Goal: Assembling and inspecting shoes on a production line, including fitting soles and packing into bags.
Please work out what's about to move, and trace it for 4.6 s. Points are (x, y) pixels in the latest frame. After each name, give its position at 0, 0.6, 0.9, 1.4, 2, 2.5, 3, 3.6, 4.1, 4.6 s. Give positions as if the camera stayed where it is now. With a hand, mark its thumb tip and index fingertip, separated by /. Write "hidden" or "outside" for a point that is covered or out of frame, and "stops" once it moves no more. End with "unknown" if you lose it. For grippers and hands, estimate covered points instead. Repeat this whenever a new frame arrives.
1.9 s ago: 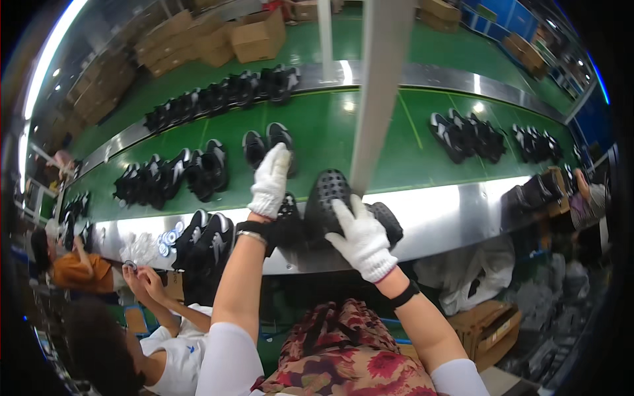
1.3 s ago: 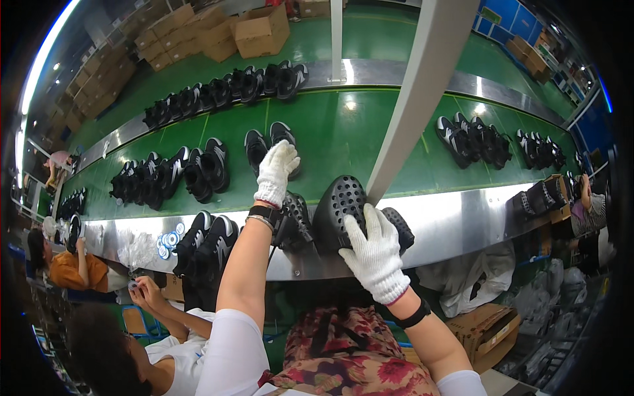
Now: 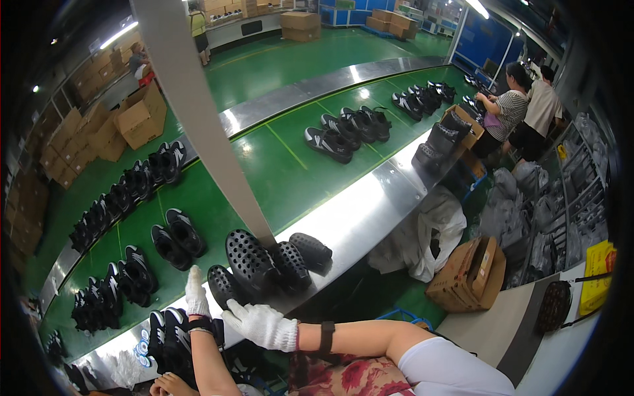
black and grey strap sneaker: (328, 146) (328, 146) (328, 146) (328, 146) (328, 146) (314, 155) (335, 156) (324, 168) (328, 168) (325, 163)
left hand: (193, 268)/(195, 268) (253, 318)/(260, 321) (311, 316)/(315, 318) (360, 296)/(359, 295) (340, 159)/(333, 159) (313, 160)/(305, 151) (342, 164)/(337, 166) (340, 176)/(329, 168) (331, 162)/(326, 166) (358, 176)/(349, 170)
right hand: (245, 325)/(232, 312) (348, 314)/(347, 312) (371, 318)/(373, 314) (378, 309)/(377, 304) (410, 221)/(408, 218) (407, 224)/(405, 223) (360, 169)/(355, 163) (340, 171)/(330, 168) (335, 163)/(328, 164) (359, 145)/(352, 135)

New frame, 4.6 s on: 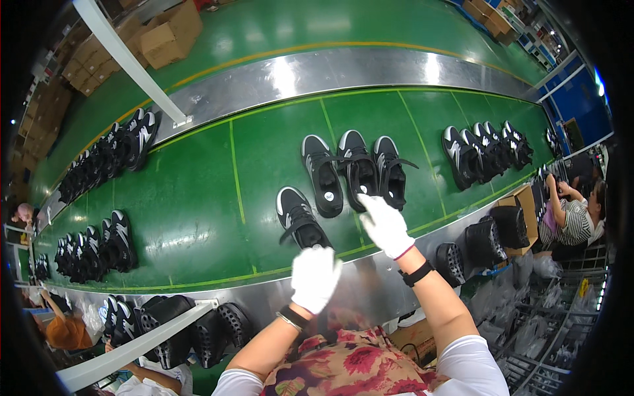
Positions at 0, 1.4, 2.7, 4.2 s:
black and grey strap sneaker: (302, 222) (318, 273) (310, 270) (310, 270)
black and grey strap sneaker: (322, 175) (322, 175) (322, 175) (345, 274)
black perforated shoe insert: hidden (452, 261) (389, 305) hidden
left hand: (336, 264)/(329, 250) (324, 323)/(329, 306) (351, 295)/(350, 284) (339, 296)/(339, 284)
right hand: (363, 217)/(361, 196) (460, 279)/(460, 271) (390, 321)/(400, 304) (370, 274)/(368, 269)

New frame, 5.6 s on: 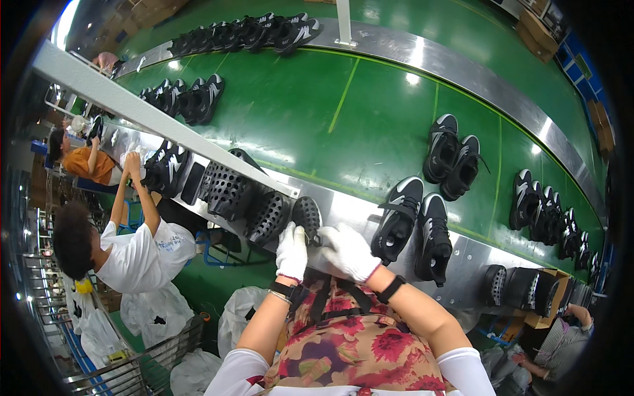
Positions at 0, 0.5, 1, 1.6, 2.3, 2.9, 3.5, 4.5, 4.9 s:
black and grey strap sneaker: (397, 220) (397, 220) (397, 220) (387, 210) (376, 220) (375, 225) (376, 227) (347, 123) (342, 136)
black and grey strap sneaker: (441, 148) (441, 148) (441, 148) (441, 148) (441, 148) (441, 148) (441, 148) (441, 148) (402, 146)
black and grey strap sneaker: (461, 168) (461, 168) (461, 168) (461, 168) (461, 168) (461, 168) (461, 168) (441, 155) (430, 176)
black perforated shoe insert: (307, 219) (311, 231) (397, 239) (407, 265) hidden hidden hidden hidden hidden
left hand: (299, 228)/(291, 223) (298, 231)/(291, 224) (372, 235)/(379, 230) (400, 236)/(399, 228) (386, 237)/(386, 232) (349, 229)/(343, 221) (355, 244)/(349, 230) (361, 143)/(357, 125) (409, 181)/(412, 173)
right hand: (326, 249)/(323, 232) (326, 262)/(329, 247) (389, 265)/(405, 241) (410, 268)/(419, 262) (389, 232)/(395, 226) (394, 229)/(391, 221) (412, 243)/(414, 235) (420, 171)/(430, 159) (422, 207)/(426, 203)

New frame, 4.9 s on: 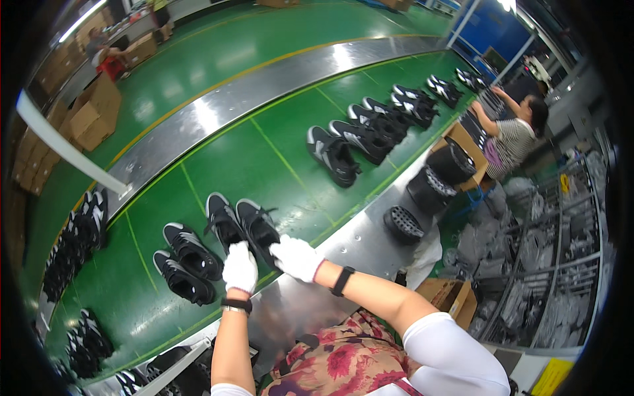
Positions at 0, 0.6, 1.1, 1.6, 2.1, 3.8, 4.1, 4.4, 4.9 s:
black and grey strap sneaker: (227, 226) (279, 281) (271, 281) stops
black and grey strap sneaker: (261, 232) (318, 275) (318, 275) (318, 275) (306, 271) (304, 273) (297, 272) stops
black perforated shoe insert: (403, 224) (403, 222) (376, 255) (335, 302) (326, 297) hidden hidden hidden hidden
left hand: (251, 255)/(247, 246) (321, 316)/(315, 307) (318, 312)/(294, 276) (323, 294)/(317, 289) (310, 286)/(307, 276) (301, 313)/(289, 302) (255, 367)/(241, 366) (241, 360)/(236, 359) (241, 360)/(241, 358)
right hand: (279, 260)/(279, 254) (420, 236)/(413, 230) (401, 274)/(395, 268) (346, 314)/(347, 295) (333, 304)/(337, 293) (318, 286)/(314, 266) (285, 320)/(275, 316) (251, 359)/(238, 354) (250, 355)/(239, 351)

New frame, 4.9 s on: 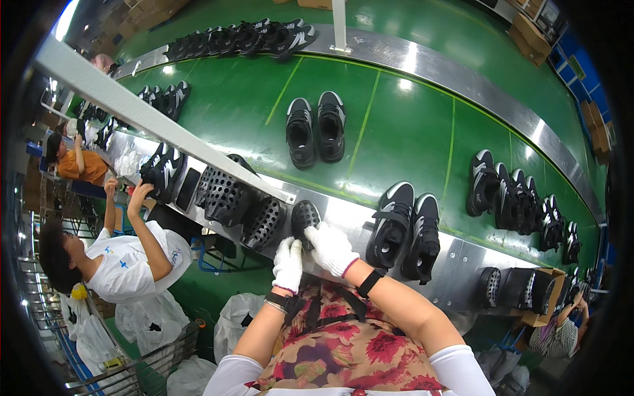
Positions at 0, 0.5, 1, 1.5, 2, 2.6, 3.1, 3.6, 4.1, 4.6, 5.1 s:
black and grey strap sneaker: (390, 226) (390, 226) (390, 218) (374, 214) (368, 221) (372, 225) (371, 224) (382, 223) (387, 192) (389, 157) (389, 157)
black and grey strap sneaker: (421, 238) (421, 238) (421, 238) (421, 238) (421, 238) (421, 238) (421, 238) (421, 238) (419, 191) (417, 156) (417, 156)
black and grey strap sneaker: (481, 183) (481, 183) (481, 183) (481, 183) (481, 183) (481, 183) (481, 183) (481, 183) (481, 183) (453, 181) (440, 204)
black and grey strap sneaker: (503, 197) (503, 197) (503, 197) (503, 197) (503, 197) (503, 197) (503, 197) (503, 197) (503, 197) (503, 197) (468, 215)
black perforated shoe insert: (306, 223) (329, 239) (416, 285) hidden hidden hidden hidden hidden hidden hidden hidden
left hand: (296, 242)/(294, 239) (322, 233)/(321, 226) (389, 245)/(396, 227) (381, 234)/(382, 226) (373, 244)/(376, 233) (350, 227)/(352, 228) (352, 245)/(346, 229) (370, 244)/(363, 222) (378, 202)/(367, 196) (380, 198)/(376, 181) (394, 231)/(389, 217)
right hand: (314, 246)/(311, 234) (341, 271)/(352, 236) (418, 300)/(428, 280) (374, 245)/(390, 236) (380, 242)/(387, 235) (387, 229)/(386, 220) (393, 235)/(394, 226) (400, 255)/(405, 250) (405, 223)/(407, 217) (460, 207)/(465, 203) (450, 229)/(452, 231)

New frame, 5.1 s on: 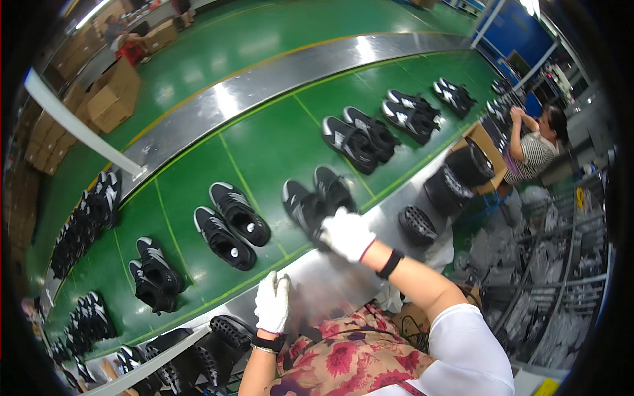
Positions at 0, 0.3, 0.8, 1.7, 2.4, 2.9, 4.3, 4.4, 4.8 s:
black and grey strap sneaker: (307, 213) (299, 274) (300, 282) (295, 273) stops
black and grey strap sneaker: (337, 196) (340, 269) (343, 273) (343, 273) (338, 270) (336, 269) (328, 264) stops
black perforated shoe insert: hidden (425, 225) (418, 223) (350, 299) (354, 300) hidden hidden hidden hidden
left hand: (285, 283)/(274, 274) (310, 299)/(295, 275) (303, 300)/(284, 287) (343, 285)/(339, 281) (338, 285)/(337, 281) (346, 291)/(347, 285) (301, 310)/(294, 300) (273, 329)/(263, 322) (235, 340)/(235, 338)
right hand: (326, 233)/(331, 230) (331, 327)/(326, 313) (433, 237)/(427, 229) (356, 315)/(361, 290) (353, 308)/(362, 293) (341, 286)/(352, 269) (346, 274)/(343, 263) (359, 266)/(352, 256) (248, 342)/(238, 334)

